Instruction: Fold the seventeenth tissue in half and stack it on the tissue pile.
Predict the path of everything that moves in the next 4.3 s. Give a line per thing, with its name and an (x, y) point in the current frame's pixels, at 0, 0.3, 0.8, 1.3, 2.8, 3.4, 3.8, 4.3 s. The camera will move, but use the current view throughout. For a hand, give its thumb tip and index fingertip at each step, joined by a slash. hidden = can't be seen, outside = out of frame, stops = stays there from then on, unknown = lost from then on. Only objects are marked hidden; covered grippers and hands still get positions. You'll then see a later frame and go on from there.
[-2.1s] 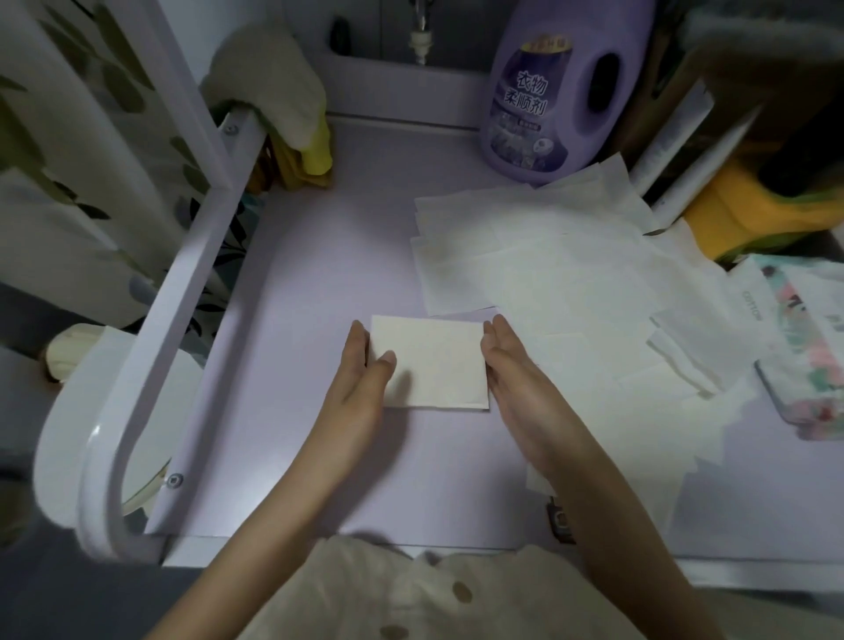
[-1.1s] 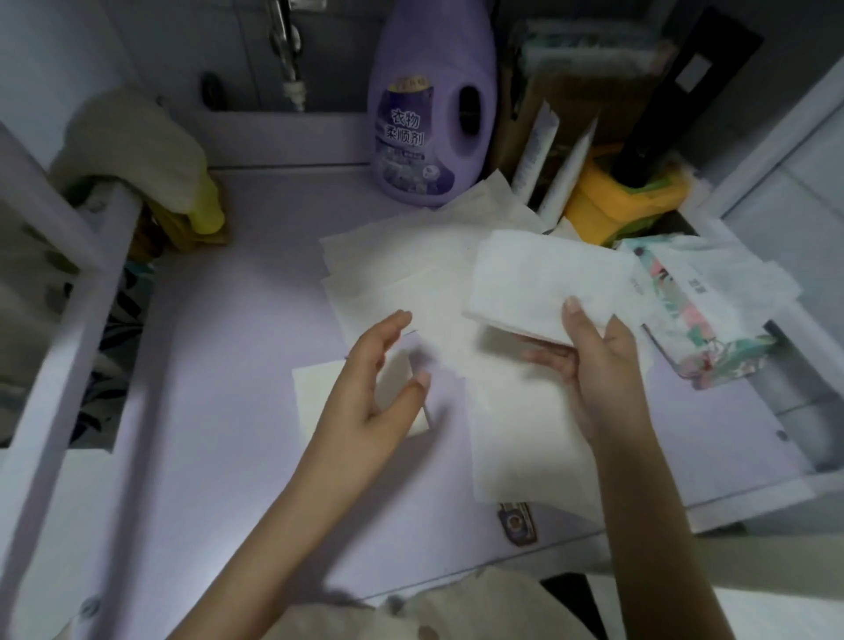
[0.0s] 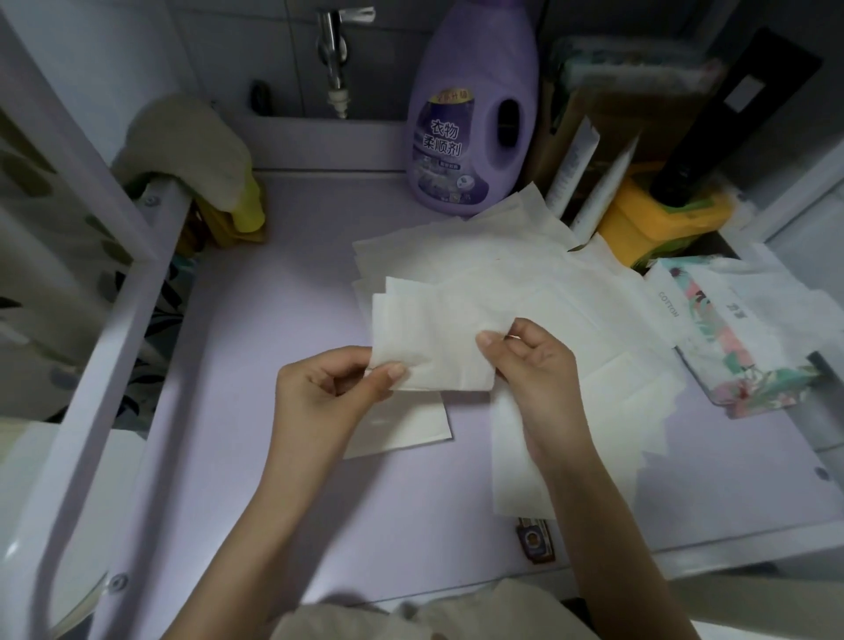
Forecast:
white tissue: (435, 337) (429, 332) (424, 340) (410, 338) (375, 387) (378, 405) (379, 406) (386, 400)
left hand: (399, 362)/(405, 357) (361, 335)/(403, 349) (361, 340)/(389, 336) (349, 328)/(381, 335) (338, 381)/(326, 366) (339, 401)/(321, 374) (336, 406)/(318, 374) (351, 393)/(314, 352)
right hand: (477, 335)/(477, 329) (480, 332)/(497, 344) (480, 345)/(514, 353) (475, 391)/(486, 380) (420, 364)/(432, 376) (420, 389)/(446, 407) (418, 396)/(447, 407) (413, 376)/(431, 338)

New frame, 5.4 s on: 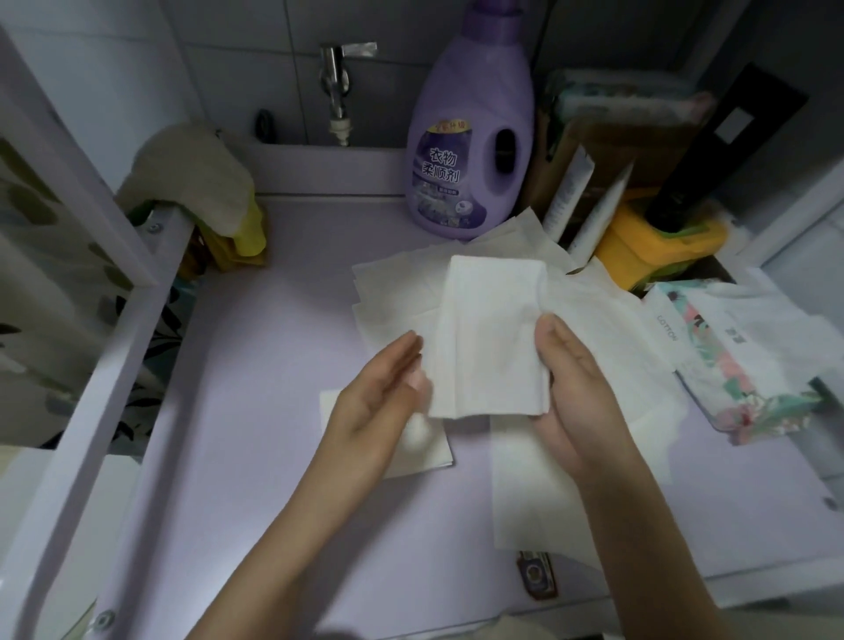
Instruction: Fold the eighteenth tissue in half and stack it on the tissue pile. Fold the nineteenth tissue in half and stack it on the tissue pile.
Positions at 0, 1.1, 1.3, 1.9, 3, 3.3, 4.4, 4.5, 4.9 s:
white tissue: (489, 338) (427, 396) (388, 402) (382, 431) stops
left hand: (425, 370)/(429, 331) (400, 426)/(396, 396) (344, 414)/(344, 405) (338, 434)/(324, 429) (335, 439)/(321, 429) (334, 440)/(321, 431) (337, 413)/(307, 376) (334, 404)/(301, 361) (344, 414)/(348, 362)
right hand: (538, 319)/(504, 304) (454, 333)/(451, 347) (420, 382)/(433, 403) (418, 419)/(444, 433) (421, 422)/(442, 433) (425, 417)/(442, 431) (430, 399)/(434, 358) (468, 379)/(468, 341) (510, 351)/(493, 343)

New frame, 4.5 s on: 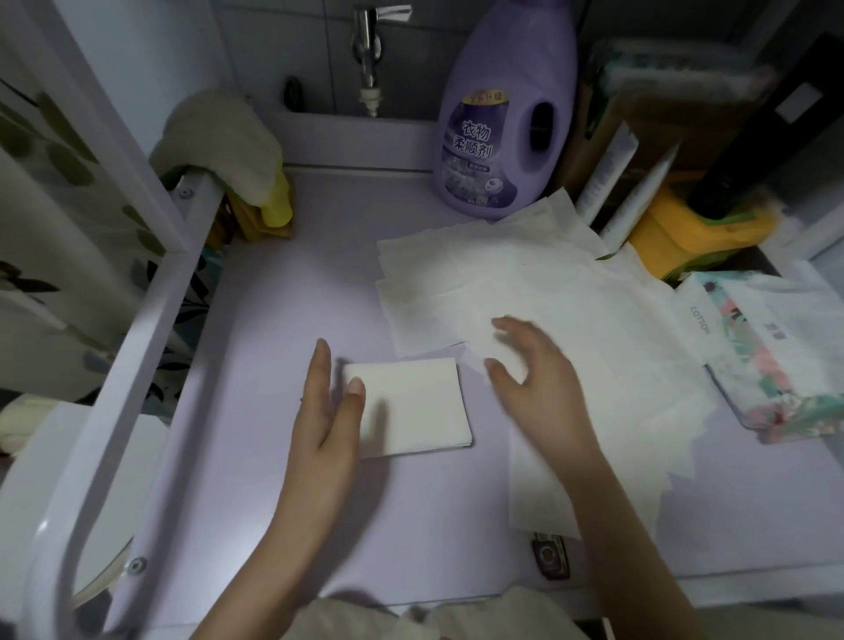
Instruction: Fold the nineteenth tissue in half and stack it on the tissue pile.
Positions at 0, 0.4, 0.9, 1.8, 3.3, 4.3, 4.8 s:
white tissue: (535, 321) (538, 321) (491, 369) (426, 387) (408, 404) (421, 407) (421, 407)
left hand: (358, 377)/(327, 333) (369, 387)/(374, 337) (470, 386)/(429, 306) (408, 371)/(429, 358) (363, 398)/(351, 389) (352, 385)/(326, 354) (398, 368)/(356, 302)
right hand: (491, 361)/(492, 323) (535, 335)/(518, 326) (542, 320)/(499, 310) (489, 346)/(468, 317) (445, 379)/(468, 406) (463, 371)/(465, 341) (584, 347)/(610, 299)

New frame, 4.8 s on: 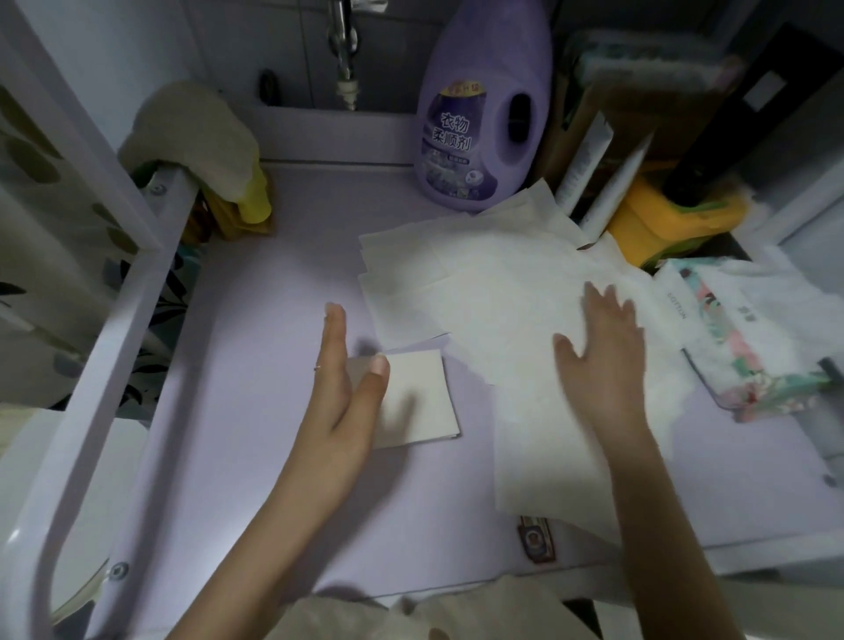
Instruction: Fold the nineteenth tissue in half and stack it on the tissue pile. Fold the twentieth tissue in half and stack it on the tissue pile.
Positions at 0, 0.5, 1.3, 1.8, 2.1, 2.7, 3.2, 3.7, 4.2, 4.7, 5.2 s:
white tissue: (607, 330) (615, 320) (621, 312) (563, 304) (460, 365) (387, 356) (381, 394) (385, 399) (382, 401) (385, 398) (407, 417)
left hand: (377, 360)/(334, 296) (446, 349)/(417, 299) (430, 381)/(442, 323) (473, 380)/(422, 280) (447, 372)/(406, 278) (370, 349)/(370, 348) (339, 395)/(324, 370) (346, 407)/(326, 379) (342, 411)/(320, 370) (372, 385)/(318, 344) (378, 450)/(337, 300)
right hand: (564, 335)/(588, 287) (609, 334)/(603, 322) (610, 331)/(606, 323) (587, 295)/(567, 291) (521, 285)/(478, 302) (435, 341)/(432, 341) (424, 375)/(438, 338) (424, 369)/(441, 333) (421, 376)/(440, 331) (417, 379)/(442, 337) (370, 354)/(351, 349)

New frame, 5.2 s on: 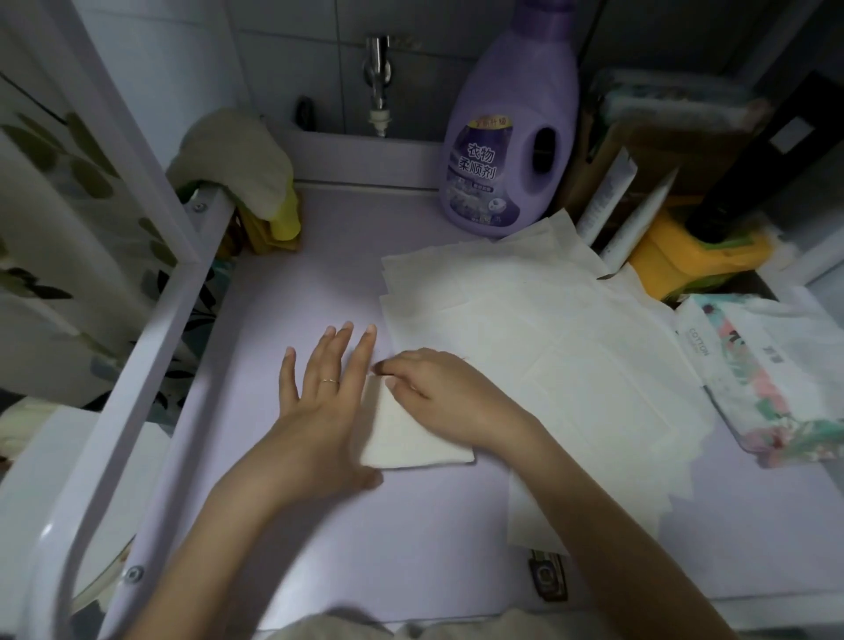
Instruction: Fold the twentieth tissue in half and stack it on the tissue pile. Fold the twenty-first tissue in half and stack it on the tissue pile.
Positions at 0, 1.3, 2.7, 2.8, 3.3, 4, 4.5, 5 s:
white tissue: (593, 393) (593, 393) (502, 391) (487, 371) (431, 376) (407, 417) stops
left hand: (393, 470)/(363, 321) (497, 479)/(484, 364) (483, 383)/(506, 340) (456, 368)/(475, 356) (396, 365)/(388, 354) (368, 410)/(350, 403) (368, 416)/(348, 379) (372, 398)/(342, 355)
right hand: (391, 374)/(371, 367) (595, 420)/(587, 380) (598, 304)/(518, 313) (602, 303)/(544, 286) (473, 349)/(471, 348) (441, 396)/(451, 372) (440, 403)/(456, 364) (455, 420)/(463, 361)

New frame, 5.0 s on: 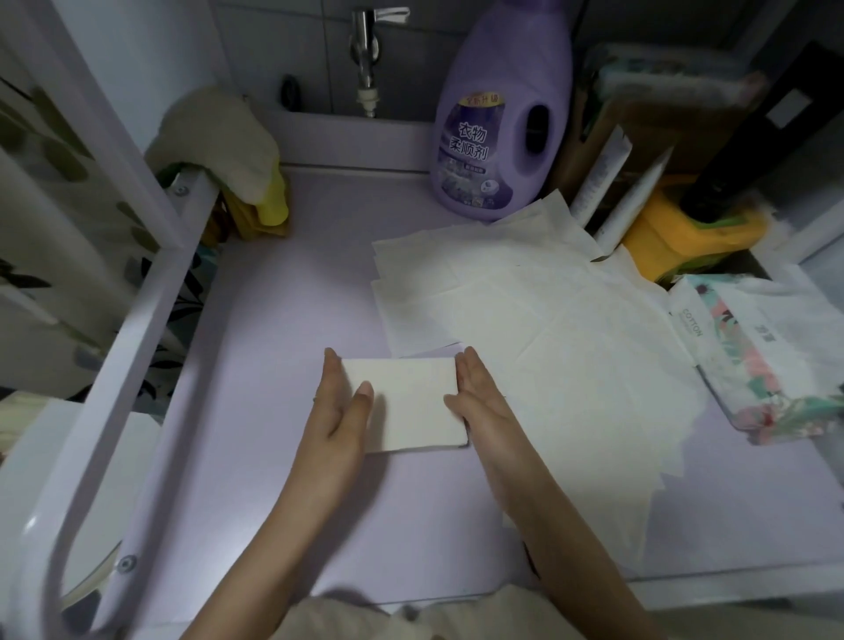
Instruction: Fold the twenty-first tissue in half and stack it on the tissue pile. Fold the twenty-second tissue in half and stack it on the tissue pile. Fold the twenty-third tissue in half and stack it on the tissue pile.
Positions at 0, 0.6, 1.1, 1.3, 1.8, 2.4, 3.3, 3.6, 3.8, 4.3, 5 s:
white tissue: (517, 330) (517, 330) (514, 316) (519, 317) (522, 320) (442, 356) (403, 398) (399, 405) stops
left hand: (364, 383)/(333, 341) (385, 369)/(332, 304) (390, 369)/(346, 297) (398, 368)/(368, 297) (517, 392)/(441, 255) (429, 340)/(431, 337) (364, 400)/(348, 381) (358, 409)/(342, 380) (360, 410)/(342, 378) (347, 392)/(321, 349) (360, 350)/(311, 295)
right hand: (449, 403)/(456, 345) (504, 354)/(496, 325) (509, 346)/(508, 352) (519, 331)/(518, 338) (572, 287)/(532, 283) (489, 339)/(485, 332) (437, 379)/(451, 357) (433, 388)/(444, 356) (434, 388)/(445, 357) (461, 379)/(466, 334) (464, 286)/(457, 246)

